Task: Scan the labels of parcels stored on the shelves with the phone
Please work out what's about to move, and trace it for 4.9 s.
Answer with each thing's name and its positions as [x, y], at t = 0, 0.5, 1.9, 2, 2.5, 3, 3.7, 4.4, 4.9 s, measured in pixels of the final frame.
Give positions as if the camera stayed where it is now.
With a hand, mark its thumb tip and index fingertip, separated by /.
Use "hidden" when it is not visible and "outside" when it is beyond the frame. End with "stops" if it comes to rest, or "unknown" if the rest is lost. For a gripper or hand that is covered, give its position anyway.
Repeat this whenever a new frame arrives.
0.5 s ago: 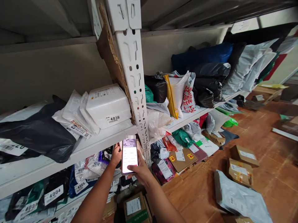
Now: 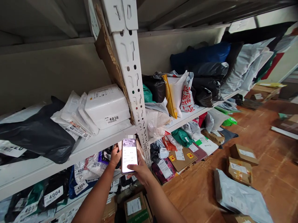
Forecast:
smartphone: [129, 155] [134, 166] [164, 182] [166, 186] [165, 213] outside outside outside outside
small off-white mailer parcel: hidden hidden [135, 151] [135, 150] [133, 146] stops
right hand: [127, 168]/[131, 149] [136, 183]/[137, 157] [172, 187]/[169, 173] [173, 192]/[171, 175] [164, 214]/[164, 195] outside unknown

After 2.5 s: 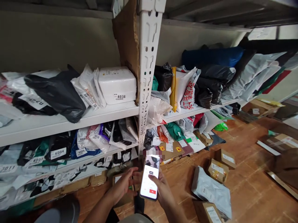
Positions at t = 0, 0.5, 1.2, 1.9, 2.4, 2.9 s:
smartphone: [150, 176] [115, 208] outside outside [134, 189] [133, 172]
right hand: [149, 175]/[152, 166] [111, 203]/[120, 188] outside outside [138, 185]/[135, 180] [136, 170]/[134, 166]

